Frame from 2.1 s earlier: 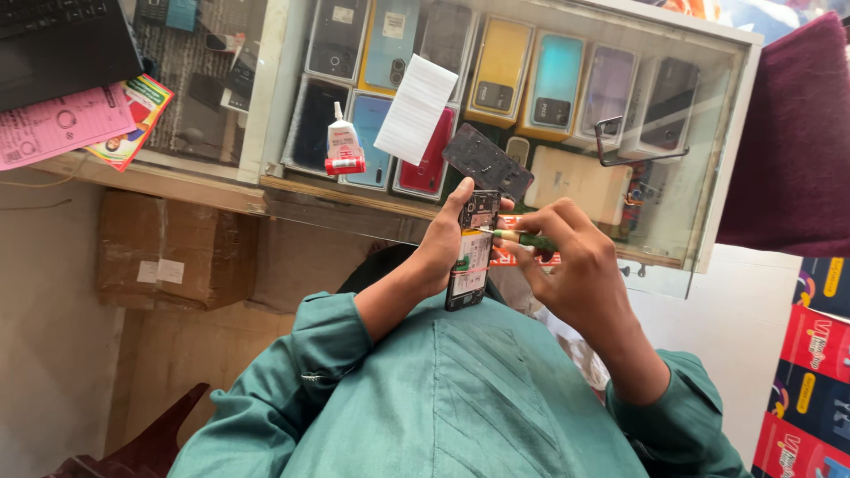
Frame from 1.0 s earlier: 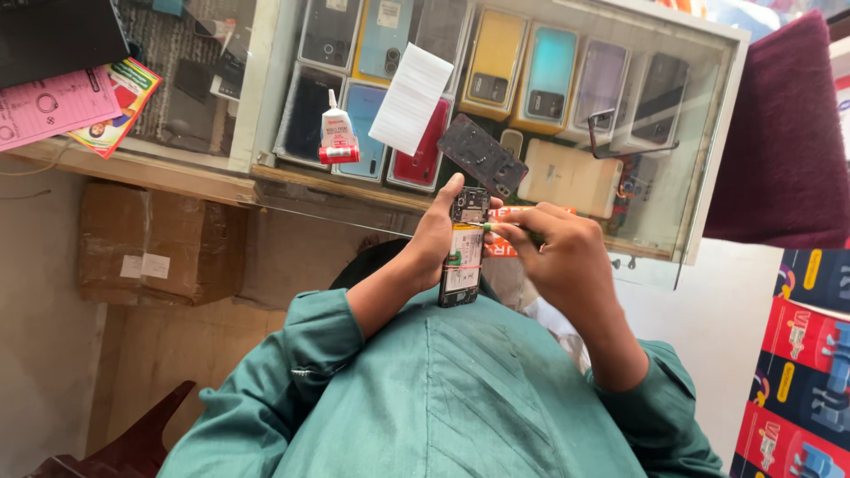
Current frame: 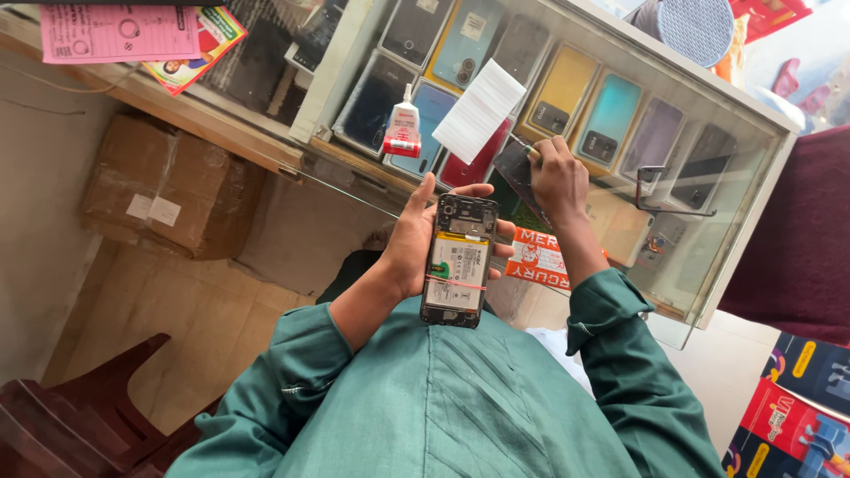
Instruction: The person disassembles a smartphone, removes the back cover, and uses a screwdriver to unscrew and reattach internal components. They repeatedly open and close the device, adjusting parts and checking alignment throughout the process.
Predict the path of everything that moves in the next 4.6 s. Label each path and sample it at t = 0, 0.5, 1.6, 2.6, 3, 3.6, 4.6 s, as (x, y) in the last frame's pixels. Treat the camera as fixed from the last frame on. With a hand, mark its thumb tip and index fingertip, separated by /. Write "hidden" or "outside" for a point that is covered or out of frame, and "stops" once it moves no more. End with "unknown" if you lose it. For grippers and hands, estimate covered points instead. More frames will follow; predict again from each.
opened black smartphone: (458, 260) (488, 268) (498, 283) (517, 217) (525, 212) (530, 214) (520, 218)
green-handled screwdriver: (534, 153) (550, 205) (556, 209) (573, 260) (576, 253) (583, 244) (569, 250)
left hand: (426, 172)/(492, 186) (478, 173)/(535, 193) (508, 196)/(557, 209) (545, 214)/(560, 179) (546, 212)/(560, 172) (552, 208)/(562, 176) (540, 216)/(546, 186)
right hand: (526, 142)/(532, 139) (535, 199)/(543, 196) (526, 220)/(527, 214) (573, 269)/(591, 258) (575, 261)/(591, 249) (588, 238)/(593, 237) (568, 249)/(575, 246)

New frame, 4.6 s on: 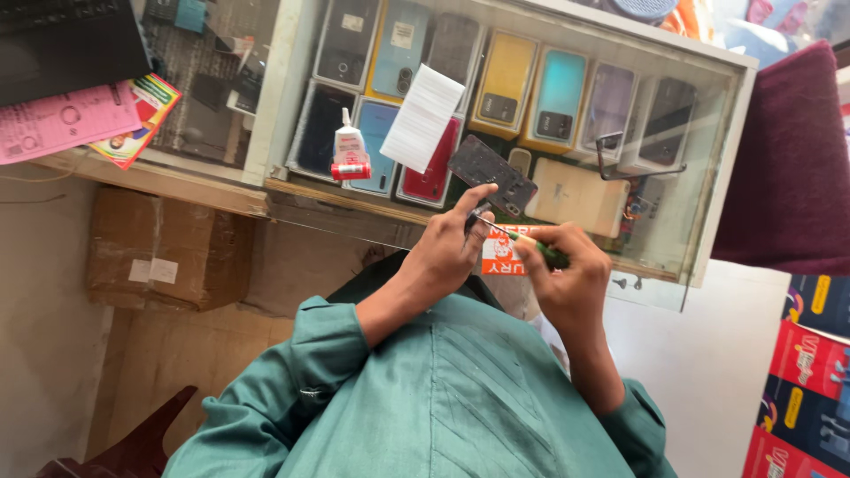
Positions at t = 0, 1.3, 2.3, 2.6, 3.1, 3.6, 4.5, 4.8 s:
opened black smartphone: (474, 220) (470, 226) (446, 205) (417, 238) (419, 250) (454, 259) (467, 266) (466, 268)
green-handled screwdriver: (529, 243) (522, 243) (532, 205) (511, 183) (504, 172) (542, 193) (549, 219) (548, 215)
left hand: (491, 215)/(494, 183) (485, 221)/(486, 193) (460, 198)/(456, 168) (389, 172)/(427, 163) (368, 178)/(437, 171) (415, 181)/(486, 182) (444, 191)/(506, 194) (463, 216)/(512, 202)
right hand: (527, 242)/(534, 237) (521, 241)/(522, 235) (529, 218)/(526, 197) (497, 183)/(499, 172) (492, 167)/(495, 163) (514, 186)/(516, 192) (505, 214)/(502, 204) (502, 215)/(506, 212)

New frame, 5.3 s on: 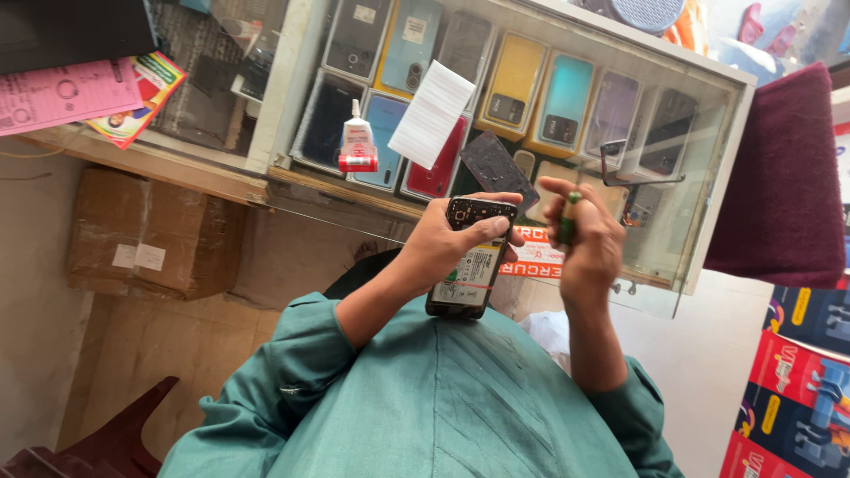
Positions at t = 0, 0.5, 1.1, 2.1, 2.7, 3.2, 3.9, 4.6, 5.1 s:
opened black smartphone: (470, 259) (470, 220) (472, 219) (465, 219) (463, 224) (460, 225) (465, 216) (487, 206) (507, 221)
green-handled screwdriver: (570, 212) (542, 249) (538, 250) (534, 244) (530, 242) (526, 239) (529, 229) (549, 218) (573, 227)
left hand: (501, 223)/(519, 201) (500, 210)/(508, 191) (500, 216)/(500, 181) (490, 216)/(487, 181) (485, 224)/(482, 191) (482, 224)/(479, 191) (490, 217)/(483, 183) (511, 208)/(500, 174) (532, 221)/(520, 188)
right hand: (578, 204)/(552, 187) (543, 260)/(557, 248) (535, 259)/(547, 243) (535, 238)/(540, 235) (523, 238)/(530, 238) (520, 238)/(528, 239) (521, 229)/(530, 228) (546, 216)/(549, 210) (571, 226)/(573, 223)

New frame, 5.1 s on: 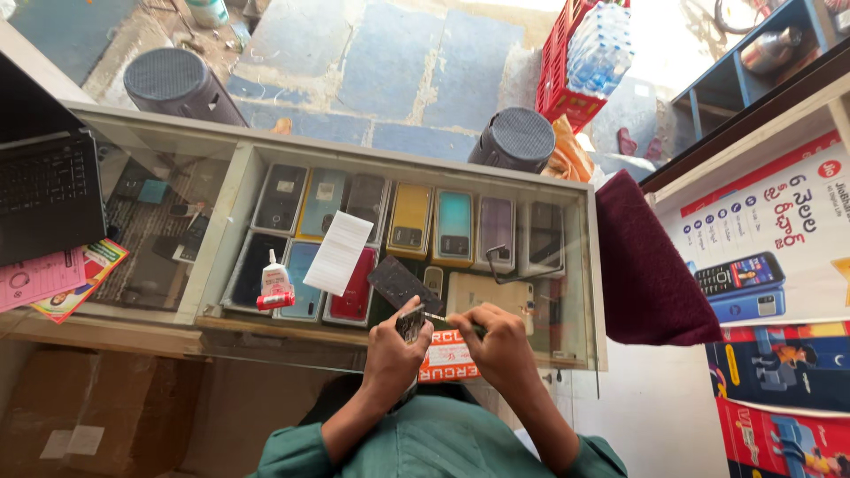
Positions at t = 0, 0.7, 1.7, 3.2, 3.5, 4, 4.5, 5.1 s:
opened black smartphone: (410, 328) (419, 354) (304, 326) (357, 315) (360, 302) (356, 305) (343, 307) (338, 316)
green-handled screwdriver: (458, 323) (464, 330) (408, 343) (413, 334) (426, 320) (417, 334) (428, 311) (425, 308)
orange and white Mercury box: (449, 355) (449, 355) (383, 316) (352, 300) (328, 304) (304, 293) stops
left hand: (430, 324)/(418, 298) (431, 329)/(423, 302) (312, 308)/(335, 299) (362, 341)/(352, 294) (350, 323)/(342, 280) (406, 326)/(374, 277) (395, 335)/(368, 274) (395, 343)/(365, 272)
right hand: (455, 322)/(459, 319) (465, 334)/(462, 319) (394, 351)/(408, 324) (397, 363)/(405, 312) (405, 347)/(404, 321) (406, 342)/(397, 329) (401, 320)/(400, 321) (400, 328)/(404, 329)

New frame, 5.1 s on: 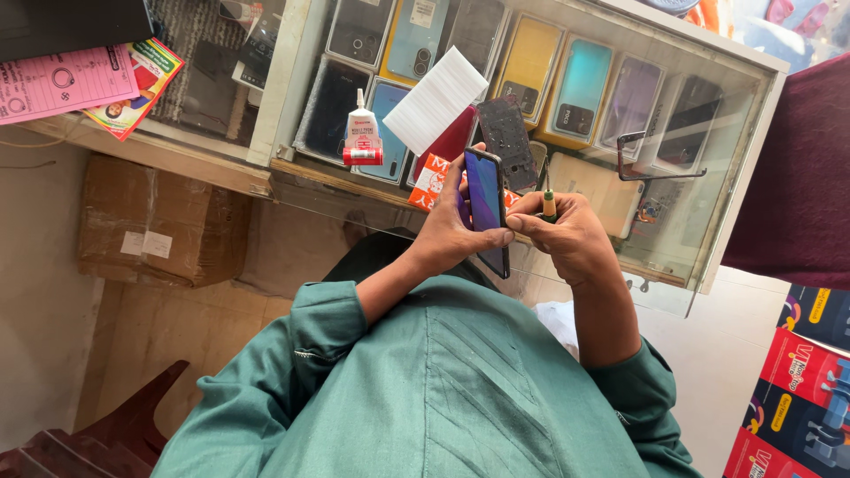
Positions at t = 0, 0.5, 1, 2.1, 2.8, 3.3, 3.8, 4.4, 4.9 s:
opened black smartphone: (486, 212) (491, 206) (492, 207) (476, 183) (469, 195) stops
green-handled screwdriver: (549, 202) (545, 201) (539, 202) (475, 211) (521, 185) (518, 148) (494, 213) (515, 206) (511, 213)
left hand: (510, 238)/(478, 143) (490, 206)/(473, 152) (486, 205)/(471, 153) unknown
right hand: (513, 219)/(515, 220) (522, 204)/(515, 200) (515, 205)/(511, 198) (480, 216)/(480, 198) (508, 184)/(511, 174) (505, 142)/(508, 134) (487, 211)/(484, 199) (482, 211)/(487, 210) (506, 214)/(507, 201)

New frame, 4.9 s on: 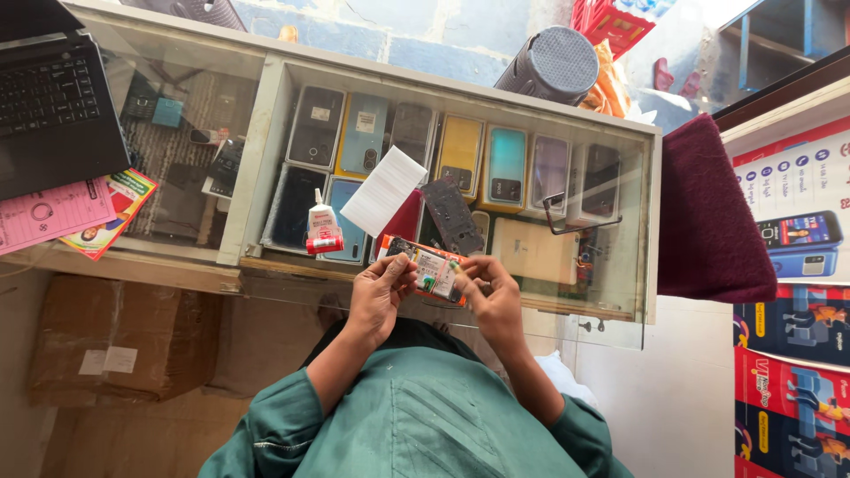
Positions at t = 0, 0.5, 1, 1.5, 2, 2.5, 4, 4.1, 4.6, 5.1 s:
green-handled screwdriver: (464, 276) (461, 288) (465, 283) (474, 279) (460, 254) (442, 242) (427, 240) (424, 242) (422, 239) (452, 244)
left hand: (402, 253)/(409, 256) (409, 257)/(418, 257) (417, 260)/(425, 262) (391, 253)/(410, 256) (411, 270)/(416, 238) (419, 279)/(427, 241) (412, 262)/(417, 234) (412, 263)/(417, 234) (419, 286)/(419, 232) (420, 295)/(421, 233)
right hand: (459, 278)/(459, 266) (451, 288)/(455, 279) (458, 284)/(464, 275) (466, 278)/(468, 273) (457, 260)/(457, 248) (439, 244)/(440, 235) (424, 243)/(439, 236) (422, 244)/(439, 237) (426, 242)/(440, 235) (444, 246)/(453, 241)

